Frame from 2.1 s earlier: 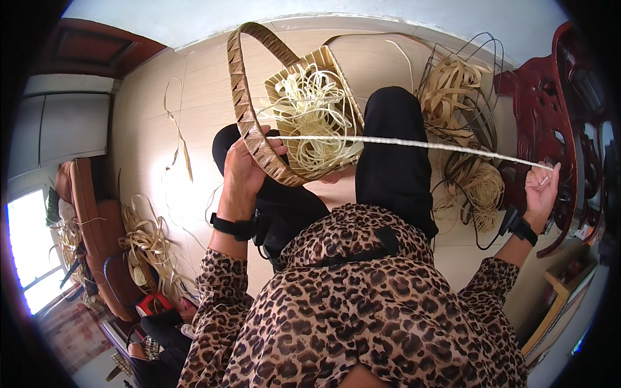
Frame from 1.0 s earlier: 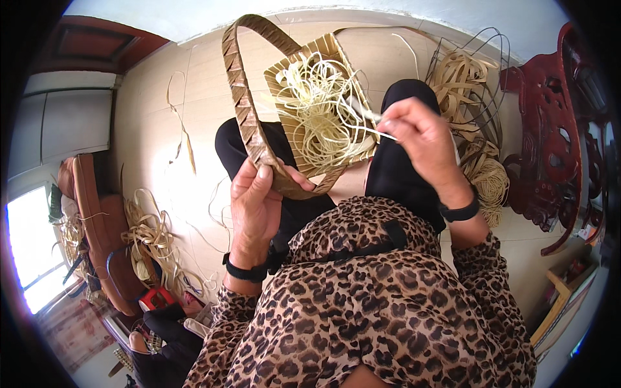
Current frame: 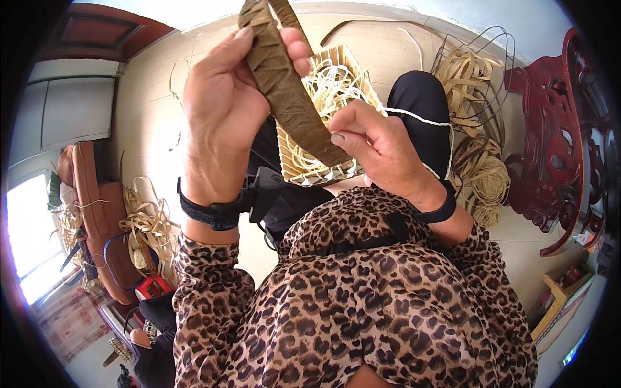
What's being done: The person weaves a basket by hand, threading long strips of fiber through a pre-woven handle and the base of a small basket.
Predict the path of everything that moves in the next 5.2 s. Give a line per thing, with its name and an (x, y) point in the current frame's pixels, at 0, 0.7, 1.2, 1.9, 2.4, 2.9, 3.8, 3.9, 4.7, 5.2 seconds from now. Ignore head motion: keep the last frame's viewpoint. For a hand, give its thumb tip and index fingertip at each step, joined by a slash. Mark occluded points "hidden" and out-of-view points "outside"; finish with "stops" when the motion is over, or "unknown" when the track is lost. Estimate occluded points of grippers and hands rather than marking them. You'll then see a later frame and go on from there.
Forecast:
small woven basket with brown wrapped handle: (325, 118) (327, 128) (337, 117) (337, 117) (338, 117) (337, 117) (335, 106) stops
long cream twisted fiber cord: (432, 122) (430, 105) (426, 104) (430, 114) (431, 120) (433, 120) (432, 121) (432, 121) (430, 113) (429, 107)
left hand: (247, 22)/(287, 15) (259, 111)/(272, 83) (320, 147)/(323, 142) (314, 146)/(320, 148) (307, 168)/(304, 155) (298, 171)/(297, 162) (292, 183)/(296, 149) (298, 187)/(303, 153) (318, 202)/(312, 180) (303, 189)/(308, 167)
right hand: (341, 128)/(345, 123) (343, 100)/(342, 99) (363, 131)/(365, 126) (361, 164)/(349, 164) (366, 170)/(367, 172) (360, 169)/(360, 159) (347, 163)/(344, 159) (343, 164)/(340, 160) (351, 155)/(350, 151) (342, 161)/(344, 162)

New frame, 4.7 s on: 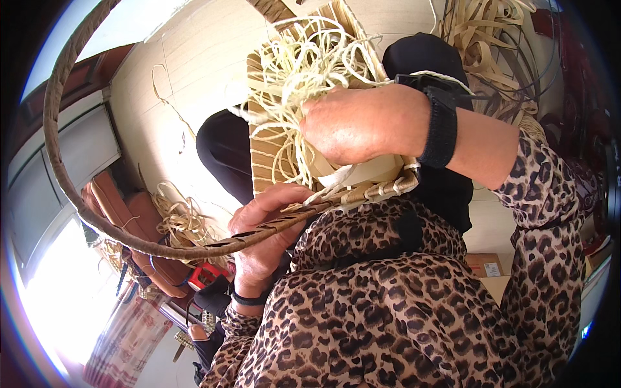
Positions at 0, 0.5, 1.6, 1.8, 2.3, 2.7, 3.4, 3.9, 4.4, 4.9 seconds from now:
small woven basket with brown wrapped handle: (315, 97) (311, 97) (323, 81) (322, 80) (327, 85) (322, 99) (336, 117) (337, 121) (337, 121) (330, 105)
long cream twisted fiber cord: (437, 75) (432, 71) (445, 46) (444, 45) (445, 49) (441, 52) (451, 59) (451, 57) (453, 55) (445, 46)
left hand: (314, 211)/(306, 186) (296, 200)/(298, 174) (290, 162)/(294, 148) (285, 163)/(287, 146) (290, 166)/(297, 140) (292, 178)/(303, 168) (307, 230)/(313, 216) (306, 259)/(317, 218) (307, 244)/(318, 215) (304, 200)/(321, 186)
right hand: (349, 140)/(348, 134) (326, 169)/(332, 165) (303, 143)/(307, 143) (298, 144)/(296, 138) (297, 159)/(289, 148) (354, 172)/(351, 167) (387, 223)/(378, 206) (391, 206)/(384, 193) (385, 199)/(380, 191) (386, 175)/(376, 169)

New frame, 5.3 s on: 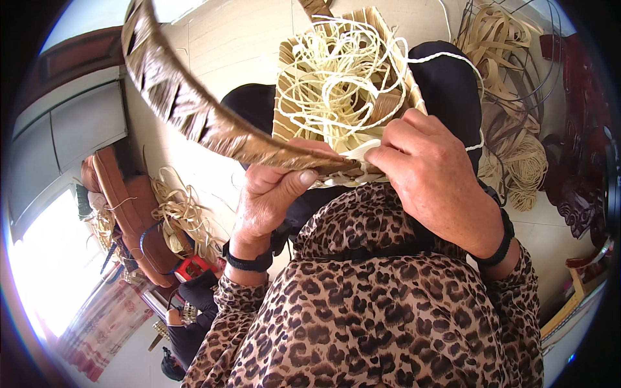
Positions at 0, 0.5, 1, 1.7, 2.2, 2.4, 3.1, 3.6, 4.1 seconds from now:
small woven basket with brown wrapped handle: (344, 97) (357, 103) (372, 99) (366, 95) (356, 98) (353, 104) (350, 125) stops
long cream twisted fiber cord: (451, 54) (455, 55) (461, 57) (461, 52) (463, 57) (459, 59) (463, 65) stops
left hand: (326, 166)/(341, 151) (354, 133)/(353, 132) (374, 124)/(379, 121) (358, 139)/(348, 144) (331, 181)/(343, 164) (332, 198)/(338, 179) (319, 237)/(327, 211) (319, 240)/(332, 213) (321, 234)/(339, 210)
right hand: (400, 159)/(389, 150) (406, 115)/(389, 103) (394, 99)/(379, 93) (401, 122)/(395, 110) (392, 171)/(394, 164) (396, 187)/(394, 176) (403, 229)/(396, 205) (390, 204)/(393, 195) (389, 189)/(393, 187)

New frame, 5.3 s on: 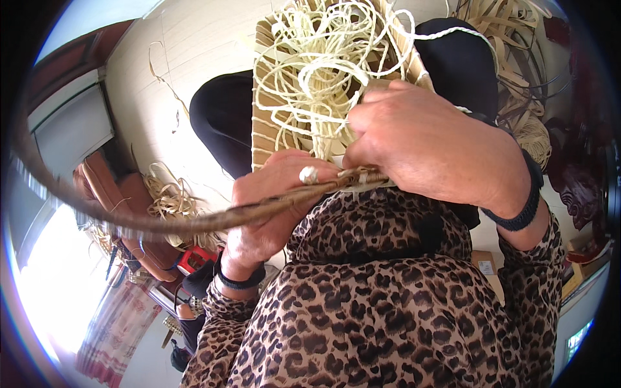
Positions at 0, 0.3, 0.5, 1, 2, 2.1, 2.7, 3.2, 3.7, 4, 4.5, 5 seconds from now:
small woven basket with brown wrapped handle: (335, 97) (347, 81) (385, 78) (417, 78) (404, 72) (395, 75) (394, 93) (397, 101) (394, 94) (390, 94) (393, 91) (377, 88)
long cream twisted fiber cord: (464, 29) (470, 25) (496, 44) (491, 85) (453, 149) (464, 102) (404, 197) (471, 133) (402, 180) (386, 193) (396, 187) (389, 164)
left hand: (336, 187)/(343, 163) (349, 145)/(351, 139) (374, 125)/(362, 135) (399, 108)/(392, 112) (361, 137)/(380, 118) (350, 139)/(378, 121) (364, 170)/(386, 159) (368, 182)/(394, 166) (376, 167)/(384, 152) (379, 152)/(395, 150) (369, 170)/(389, 156) (372, 186)/(380, 171)
right hand: (389, 151)/(372, 151) (414, 138)/(404, 132) (430, 140)/(437, 138) (384, 155)/(387, 146) (367, 187)/(367, 184) (398, 190)/(405, 192) (384, 121)/(369, 124) (379, 164)/(346, 161) (373, 158)/(361, 159) (363, 153)/(359, 150) (360, 143)/(353, 140) (404, 148)/(397, 148)

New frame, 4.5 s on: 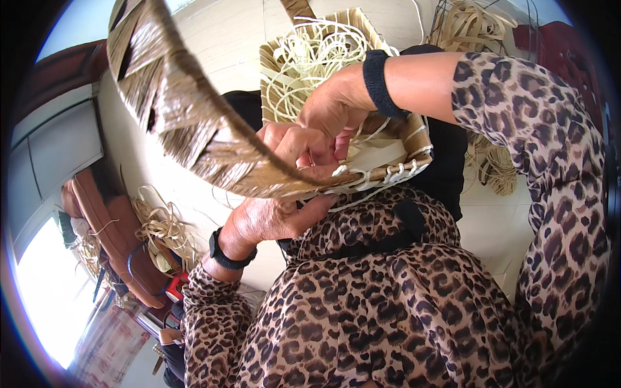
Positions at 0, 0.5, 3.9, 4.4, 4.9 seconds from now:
small woven basket with brown wrapped handle: (343, 103) (328, 102) (332, 108) stops
long cream twisted fiber cord: (357, 202) (338, 175) hidden (393, 227) (432, 50)
left hand: (325, 186)/(343, 169) (330, 202)/(336, 185) (308, 192)/(312, 171) (315, 191)/(320, 170) (313, 188)/(321, 166)
right hand: (319, 160)/(313, 159) (352, 156)/(347, 159) unknown

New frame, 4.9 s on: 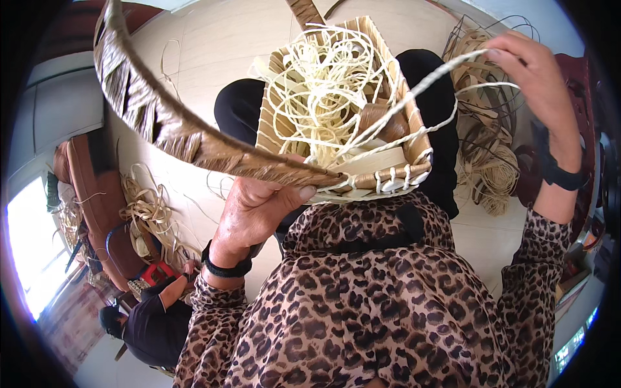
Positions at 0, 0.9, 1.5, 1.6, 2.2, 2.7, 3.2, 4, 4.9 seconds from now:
small woven basket with brown wrapped handle: (343, 114) (353, 110) (342, 111) (342, 111) (354, 110) (361, 109) (372, 108) (393, 124) (362, 136)
long cream twisted fiber cord: (441, 72) (470, 88) (372, 144) (372, 146) (377, 168) (357, 177) (338, 184) (425, 205) (384, 223)
left hand: (315, 188)/(326, 167) (333, 175)/(343, 157) (329, 168)/(325, 169) (333, 165)/(328, 166) (341, 156)/(336, 154) (326, 171)/(340, 147) (331, 174)/(342, 147) (350, 189)/(348, 174) (321, 180)/(332, 163)
right hand: (479, 71)/(478, 71) (517, 18)/(511, 1) (390, 147)/(394, 145) (392, 149)/(399, 152) (403, 165)/(415, 172) (377, 199)/(380, 195) (330, 226)/(328, 208) (324, 235)/(300, 193) (370, 136)/(365, 144)

